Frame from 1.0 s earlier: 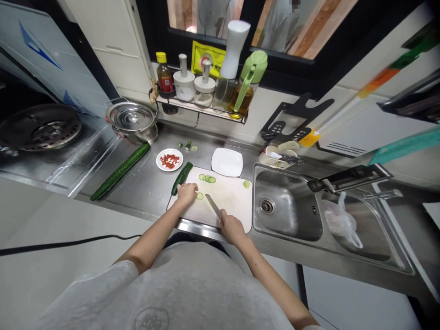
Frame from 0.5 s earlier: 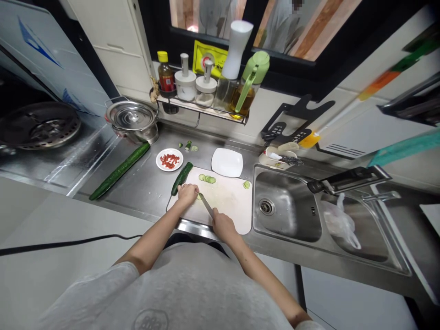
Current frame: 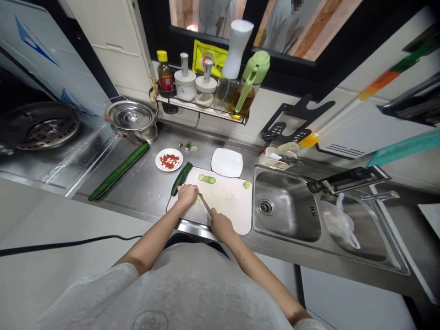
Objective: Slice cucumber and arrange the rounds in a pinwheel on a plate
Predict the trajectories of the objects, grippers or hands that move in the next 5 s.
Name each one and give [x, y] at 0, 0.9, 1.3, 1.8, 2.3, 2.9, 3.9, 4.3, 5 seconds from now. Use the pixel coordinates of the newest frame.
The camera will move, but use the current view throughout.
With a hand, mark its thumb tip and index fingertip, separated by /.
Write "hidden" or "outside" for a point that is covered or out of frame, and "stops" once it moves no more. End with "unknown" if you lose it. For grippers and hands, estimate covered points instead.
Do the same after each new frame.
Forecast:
kitchen knife: [207, 206] [208, 211] [212, 216] [224, 212] [225, 210] [227, 209] [233, 212] [232, 211] [214, 209]
cucumber slice: [199, 197] [200, 197] [201, 198] [195, 211] [188, 195] hidden hidden hidden hidden
cucumber slice: [212, 181] [212, 181] [212, 181] [212, 181] [212, 181] [212, 181] [214, 181] [214, 180] [201, 195]
left hand: [196, 193]/[198, 194] [195, 192]/[197, 194] [197, 194]/[199, 194] [194, 209]/[192, 210] [184, 194]/[186, 194] [192, 189]/[193, 189] [212, 179]/[213, 180] [214, 180]/[214, 181] [197, 189]/[200, 189]
right hand: [217, 220]/[212, 215] [219, 226]/[214, 218] [221, 231]/[218, 224] [230, 224]/[230, 218] [230, 222]/[230, 215] [233, 222]/[232, 215] [238, 224]/[238, 218] [237, 224]/[237, 217] [223, 223]/[220, 217]

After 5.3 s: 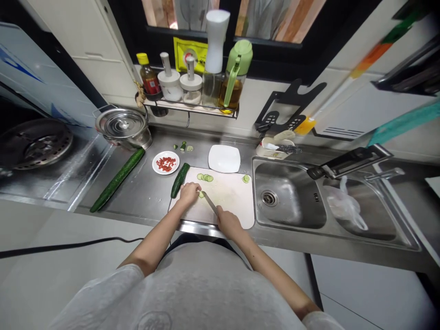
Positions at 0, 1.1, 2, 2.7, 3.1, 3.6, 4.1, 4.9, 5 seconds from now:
kitchen knife: [211, 204] [210, 203] [217, 211] [231, 209] [231, 208] [233, 207] [237, 208] stops
cucumber slice: [201, 194] [202, 195] [205, 198] [206, 198] [189, 195] hidden hidden hidden hidden
left hand: [197, 191]/[200, 190] [197, 193]/[200, 191] [200, 196]/[203, 195] [202, 196]/[202, 196] [184, 194]/[186, 193] [192, 189]/[191, 190] [211, 178]/[210, 175] stops
right hand: [221, 217]/[217, 212] [222, 217]/[216, 210] [229, 227]/[224, 219] [240, 221]/[238, 219] [240, 220]/[237, 218] [242, 219]/[239, 216] [244, 221]/[242, 218] stops

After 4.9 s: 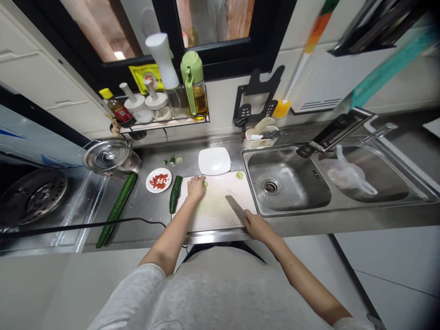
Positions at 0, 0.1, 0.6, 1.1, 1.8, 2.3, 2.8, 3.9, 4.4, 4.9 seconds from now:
kitchen knife: [237, 209] [237, 209] [237, 209] [219, 211] [213, 208] [215, 209] [211, 210] [212, 212] [221, 219] [234, 206]
cucumber slice: [206, 183] [206, 184] [205, 186] [203, 203] [204, 204] stops
left hand: [204, 184]/[205, 180] [204, 184]/[206, 181] [204, 187]/[204, 185] [196, 203]/[201, 198] [200, 204]/[204, 198] [199, 203]/[200, 200] [197, 204]/[199, 200] [198, 205]/[199, 200] [199, 206]/[201, 201] [200, 205]/[203, 205]
right hand: [246, 219]/[244, 217] [246, 219]/[244, 217] [247, 219]/[245, 217] [231, 221]/[229, 219] [227, 218]/[224, 215] [229, 219]/[225, 216] [226, 221]/[222, 217] [228, 222]/[222, 218] [235, 229]/[231, 225] [242, 215]/[241, 211]

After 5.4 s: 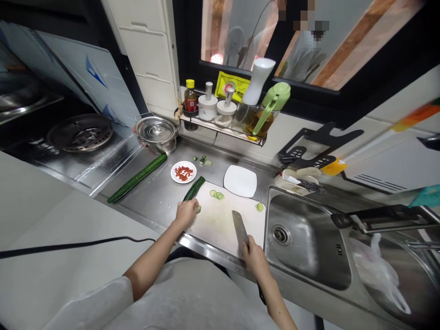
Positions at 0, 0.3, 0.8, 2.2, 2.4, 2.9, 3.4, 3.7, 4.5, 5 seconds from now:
kitchen knife: [241, 231] [240, 231] [238, 229] [231, 228] [221, 230] [218, 228] [218, 225] [220, 230] [228, 235] [243, 229]
cucumber slice: [220, 196] [220, 196] [220, 196] [212, 216] stops
left hand: [197, 208]/[198, 208] [193, 207]/[195, 208] [216, 199]/[217, 195] [207, 211]/[210, 209] [207, 211]/[209, 209] [207, 212]/[209, 208] [208, 212]/[209, 208] [208, 212]/[209, 208] [207, 211]/[209, 209] [209, 213]/[211, 213]
right hand: [245, 243]/[244, 240] [245, 242]/[244, 239] [243, 243]/[243, 241] [238, 244]/[236, 241] [231, 246]/[228, 242] [230, 245]/[225, 240] [229, 246]/[224, 236] [232, 251]/[226, 240] [235, 251]/[235, 246] [247, 243]/[247, 238]

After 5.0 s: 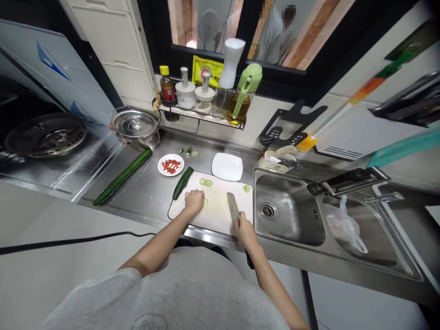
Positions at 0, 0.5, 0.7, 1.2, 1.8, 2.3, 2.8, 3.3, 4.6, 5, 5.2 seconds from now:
kitchen knife: [234, 209] [230, 209] [230, 209] [231, 208] [230, 207] [230, 208] [230, 207] [229, 206] [213, 210] [212, 209] [211, 207]
cucumber slice: [206, 201] [203, 202] [202, 202] [189, 198] hidden hidden hidden hidden hidden hidden hidden
cucumber slice: [209, 182] [209, 182] [209, 182] [209, 182] [209, 182] [210, 183] [207, 191] [205, 200] stops
left hand: [201, 200]/[203, 199] [202, 200]/[205, 201] [197, 200]/[200, 200] [184, 196]/[187, 196] [204, 186]/[204, 182] [209, 183]/[210, 182] [204, 191]/[205, 187] [203, 200]/[201, 201] [203, 200]/[202, 197] stops
right hand: [238, 220]/[238, 216] [235, 219]/[234, 215] [235, 219]/[234, 216] [235, 218]/[234, 215] [234, 219]/[233, 216] [234, 220]/[233, 216] [234, 219]/[233, 216] [234, 219]/[233, 215] [223, 222]/[219, 217] stops

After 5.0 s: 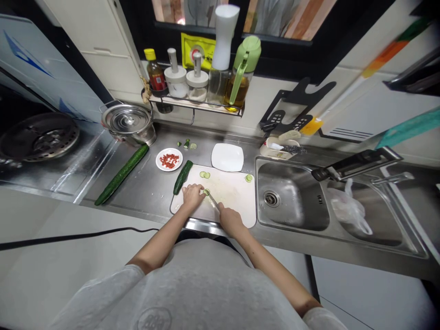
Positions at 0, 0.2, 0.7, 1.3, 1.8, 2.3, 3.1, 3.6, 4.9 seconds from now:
kitchen knife: [214, 202] [213, 200] [212, 202] [220, 210] [233, 206] [233, 205] [236, 206] [238, 207] [215, 204]
cucumber slice: [206, 192] [207, 192] [207, 193] [207, 192] [208, 192] [191, 193] [191, 193] [191, 193] hidden
cucumber slice: [207, 175] [207, 175] [207, 175] [207, 175] [207, 175] [207, 175] [207, 175] [208, 175] [206, 193]
left hand: [205, 193]/[203, 190] [205, 193]/[203, 190] [205, 193]/[203, 190] [206, 193]/[204, 190] [207, 192]/[207, 190] [188, 192]/[189, 191] [199, 185]/[198, 183] [206, 174]/[211, 175] [202, 191]/[203, 191]
right hand: [225, 214]/[220, 208] [225, 214]/[219, 208] [225, 216]/[219, 209] [231, 224]/[226, 218] [240, 218]/[238, 214] [240, 216]/[238, 214] [242, 217]/[241, 215] [245, 218]/[243, 216] [224, 215]/[222, 212]

